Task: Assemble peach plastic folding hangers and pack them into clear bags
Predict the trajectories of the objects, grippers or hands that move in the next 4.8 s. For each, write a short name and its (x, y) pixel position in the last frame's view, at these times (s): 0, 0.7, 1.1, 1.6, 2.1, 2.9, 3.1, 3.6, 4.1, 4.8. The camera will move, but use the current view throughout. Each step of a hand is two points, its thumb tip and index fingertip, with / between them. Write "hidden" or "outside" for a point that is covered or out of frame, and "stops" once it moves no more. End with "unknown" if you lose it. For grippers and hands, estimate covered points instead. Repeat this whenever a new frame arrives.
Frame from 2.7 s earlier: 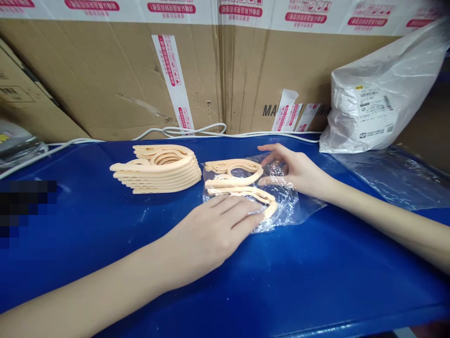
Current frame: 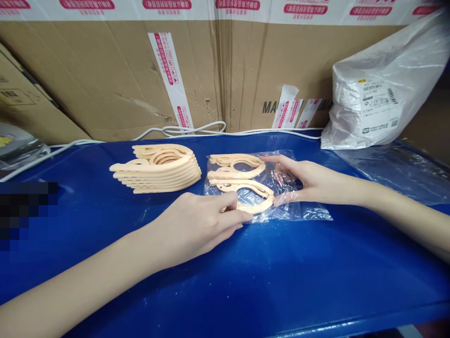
peach folding hanger: hidden hidden hidden hidden (158, 156) (158, 156) (158, 157) (163, 153) (248, 188) (253, 192)
left hand: (238, 222)/(248, 219) (238, 219)/(245, 212) (238, 216)/(241, 212) (238, 220)/(234, 220) (244, 230)/(240, 232) (137, 175)/(152, 132) (143, 169)/(151, 136) (147, 159)/(155, 132) (239, 209)/(245, 163) (243, 234)/(252, 165)
right hand: (276, 204)/(258, 159) (276, 197)/(259, 158) (274, 190)/(259, 158) (284, 210)/(260, 156) (296, 216)/(260, 165) (299, 174)/(283, 148) (297, 170)/(283, 150) (298, 167)/(285, 148) (279, 183)/(266, 160) (281, 186)/(267, 159)

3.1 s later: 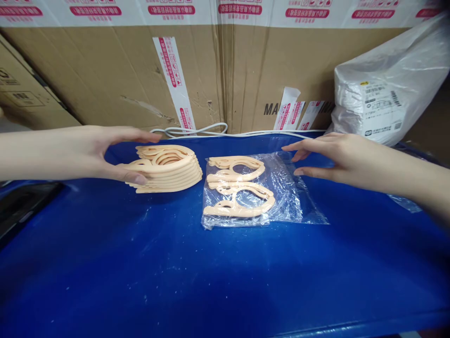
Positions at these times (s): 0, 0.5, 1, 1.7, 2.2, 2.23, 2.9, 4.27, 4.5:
peach folding hanger: (160, 158) (165, 154) (246, 190) (252, 193) (253, 196) (253, 196) (252, 191) (311, 180) (301, 180)
left hand: (146, 170)/(155, 137) (150, 160)/(158, 133) (238, 210)/(244, 165) (241, 234)/(251, 167) (241, 234)/(248, 165) (242, 233)/(247, 164) (246, 223)/(245, 163) (230, 219)/(235, 173) (232, 219)/(233, 174)
right hand: (296, 172)/(283, 152) (297, 170)/(285, 151) (277, 185)/(264, 162) (278, 188)/(266, 161) (278, 192)/(269, 167) (278, 192)/(269, 168) (277, 192)/(266, 160) (315, 167)/(298, 139) (302, 180)/(282, 148)

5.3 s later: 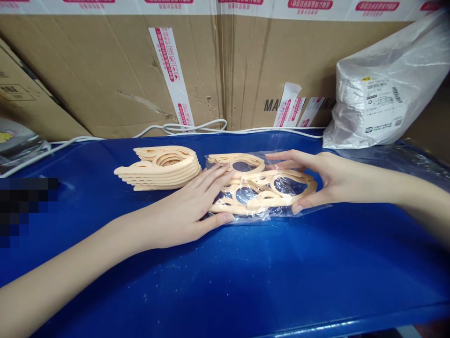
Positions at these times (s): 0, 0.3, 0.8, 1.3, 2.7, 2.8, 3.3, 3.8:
peach folding hanger: (276, 188) (265, 191) (251, 194) (245, 195) (242, 197) stops
peach folding hanger: hidden hidden hidden (162, 158) (162, 158) (162, 158) (163, 158) (234, 189)
left hand: (235, 216)/(233, 172) (237, 215)/(234, 171) (237, 214)/(236, 173) (238, 214)/(236, 174) (163, 168)/(168, 134) (164, 166)/(166, 137) (171, 168)/(167, 139) (231, 213)/(242, 160)
right hand: (294, 210)/(264, 157) (302, 206)/(269, 154) (288, 200)/(262, 158) (280, 198)/(260, 164) (288, 166)/(276, 155) (291, 163)/(279, 152) (292, 161)/(279, 152) (285, 181)/(274, 159)

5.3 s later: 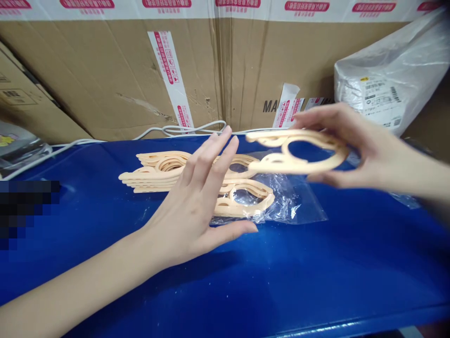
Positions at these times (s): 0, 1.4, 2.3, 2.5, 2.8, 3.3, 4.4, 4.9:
clear plastic bag: (262, 191) (261, 188) (265, 186) (267, 186) (270, 186) (241, 170) (236, 181) (238, 180)
peach folding hanger: (240, 165) (240, 165) (240, 165) (240, 165) (240, 165) (240, 165) (215, 159) (220, 158)
peach folding hanger: (243, 198) (243, 198) (243, 198) (243, 198) (243, 198) hidden (252, 196) (248, 197)
peach folding hanger: (299, 152) (248, 181) (244, 175) (238, 177) (243, 178) (227, 176) (223, 177) (219, 174)
left hand: (257, 229)/(246, 142) (238, 205)/(252, 182) (245, 207)/(263, 184) (258, 210)/(272, 189) (265, 218)/(281, 196) (298, 206)/(302, 204) (261, 224)/(264, 201) (255, 209)/(258, 186)
right hand: (308, 183)/(296, 124) (275, 193)/(263, 154) (290, 162)/(292, 143) (284, 167)/(280, 145) (279, 155)/(274, 126) (252, 149)/(248, 135) (234, 176)/(221, 153) (239, 170)/(224, 149)

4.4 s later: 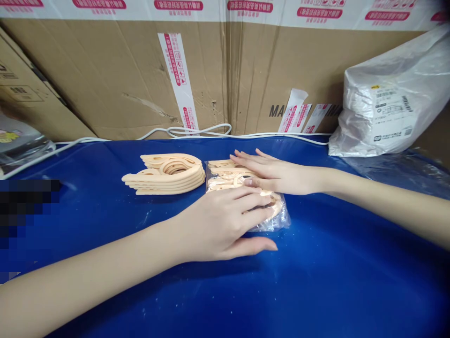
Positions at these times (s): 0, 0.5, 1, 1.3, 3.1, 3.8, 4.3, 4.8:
clear plastic bag: (246, 190) (247, 188) (246, 187) (245, 188) (262, 154) stops
clear plastic bag: hidden hidden hidden hidden (313, 256) (289, 236) (288, 233) (282, 243)
left hand: (275, 239)/(277, 213) (266, 221)/(269, 195) (261, 219)/(266, 194) (259, 219)/(263, 194) (233, 210)/(241, 197) (240, 278)/(232, 198) (219, 297)/(226, 196) (214, 307)/(226, 192)
right hand: (244, 184)/(228, 158) (248, 178)/(233, 154) (247, 176)/(244, 172) (244, 171)/(242, 169) (301, 209)/(295, 214) (302, 182)/(296, 173) (297, 191)/(296, 197) (307, 298)/(257, 227)

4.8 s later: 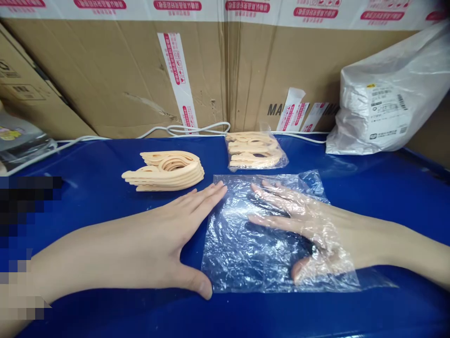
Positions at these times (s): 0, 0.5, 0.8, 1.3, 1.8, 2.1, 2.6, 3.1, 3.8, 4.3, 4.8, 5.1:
clear plastic bag: (276, 233) (277, 230) (277, 228) (278, 227) (277, 224) (270, 222) (268, 222) (262, 226) (275, 242) stops
peach folding hanger: (167, 163) (167, 163) (167, 163) (167, 163) (167, 163) (167, 163) (168, 162) (174, 154) (261, 201) (259, 202) (256, 201) (266, 211)
left hand: (210, 289)/(223, 186) (216, 280)/(226, 185) (221, 278)/(226, 187) (222, 282)/(231, 186) (223, 264)/(240, 182) (192, 172)/(192, 121) (168, 175)/(173, 135) (176, 169)/(180, 131) (261, 240)/(263, 176) (256, 245)/(254, 168) (253, 233)/(250, 172) (264, 249)/(255, 178)
right hand: (297, 283)/(252, 218) (296, 278)/(255, 207) (297, 275)/(254, 210) (297, 274)/(255, 209) (320, 225)/(280, 189) (311, 225)/(276, 191) (310, 227)/(276, 191) (306, 220)/(287, 193) (293, 199)/(286, 177) (292, 203)/(284, 176) (291, 219)/(278, 165) (287, 247)/(271, 177)

